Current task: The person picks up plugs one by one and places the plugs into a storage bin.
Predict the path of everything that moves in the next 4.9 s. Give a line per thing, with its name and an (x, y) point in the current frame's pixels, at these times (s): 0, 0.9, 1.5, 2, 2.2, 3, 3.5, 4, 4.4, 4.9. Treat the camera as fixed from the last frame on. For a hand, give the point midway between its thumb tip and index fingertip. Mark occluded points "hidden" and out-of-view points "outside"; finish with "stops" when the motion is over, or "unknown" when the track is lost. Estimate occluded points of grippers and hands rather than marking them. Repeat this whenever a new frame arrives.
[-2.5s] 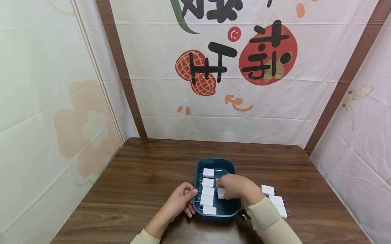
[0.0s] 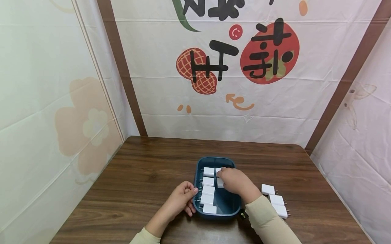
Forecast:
white plug adapter: (268, 189) (268, 189) hidden hidden hidden (265, 189) (265, 188) (265, 188) (265, 185) (262, 182)
right hand: (212, 179) (216, 174) (232, 174) (245, 176) (248, 179) (253, 185) (253, 187) (256, 187) (255, 185) (252, 182)

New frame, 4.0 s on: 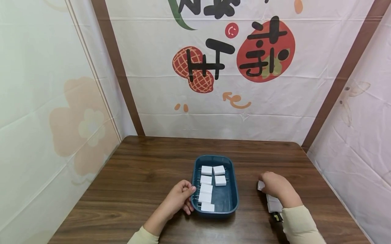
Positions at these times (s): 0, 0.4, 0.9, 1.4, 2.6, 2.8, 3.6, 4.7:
white plug adapter: (261, 186) (262, 183) (259, 180) (256, 177) (234, 179) (230, 182) (225, 185) (220, 190)
right hand: (253, 185) (252, 183) (249, 180) (246, 178) (224, 180) (221, 182) (216, 185) (212, 190)

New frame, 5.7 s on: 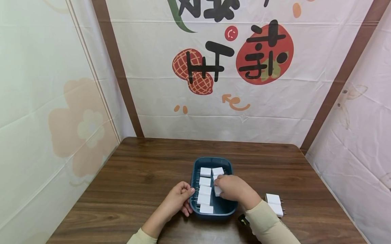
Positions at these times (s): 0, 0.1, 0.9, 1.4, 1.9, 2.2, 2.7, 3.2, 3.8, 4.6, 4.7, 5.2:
right hand: (210, 191) (209, 191) (209, 190) (209, 190) (210, 187) (209, 186) (216, 185) (229, 185) (243, 188) (254, 194) (255, 195) (258, 196)

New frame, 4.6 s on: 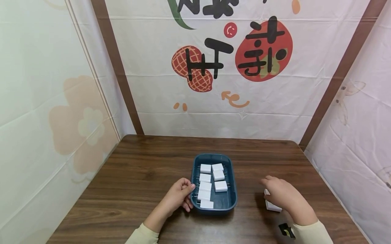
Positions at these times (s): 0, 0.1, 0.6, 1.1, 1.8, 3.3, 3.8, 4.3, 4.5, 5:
white plug adapter: (268, 194) (268, 194) (268, 193) (268, 193) (269, 192) (260, 182) (251, 178) (244, 176) (242, 177) (236, 179)
right hand: (254, 190) (254, 191) (257, 192) (259, 191) (261, 192) (250, 182) (242, 179) (234, 177) (232, 178) (227, 179)

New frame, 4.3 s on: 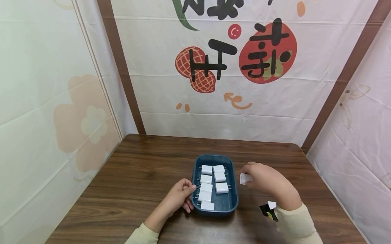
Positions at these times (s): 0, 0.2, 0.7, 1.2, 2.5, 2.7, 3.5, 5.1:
white plug adapter: (246, 178) (243, 179) (238, 181) (234, 183) (223, 191) (222, 192) (221, 196) (220, 194)
right hand: (236, 179) (233, 180) (229, 181) (224, 183) (213, 191) (213, 191) stops

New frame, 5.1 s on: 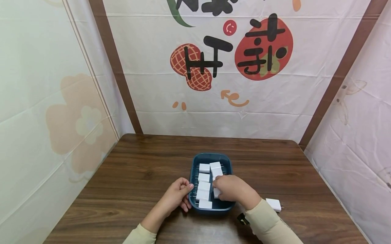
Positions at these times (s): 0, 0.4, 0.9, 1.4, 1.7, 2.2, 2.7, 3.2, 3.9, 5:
right hand: (209, 193) (208, 193) (209, 194) (209, 194) (209, 193) (209, 192) (209, 192) (209, 191) (215, 189) (238, 191)

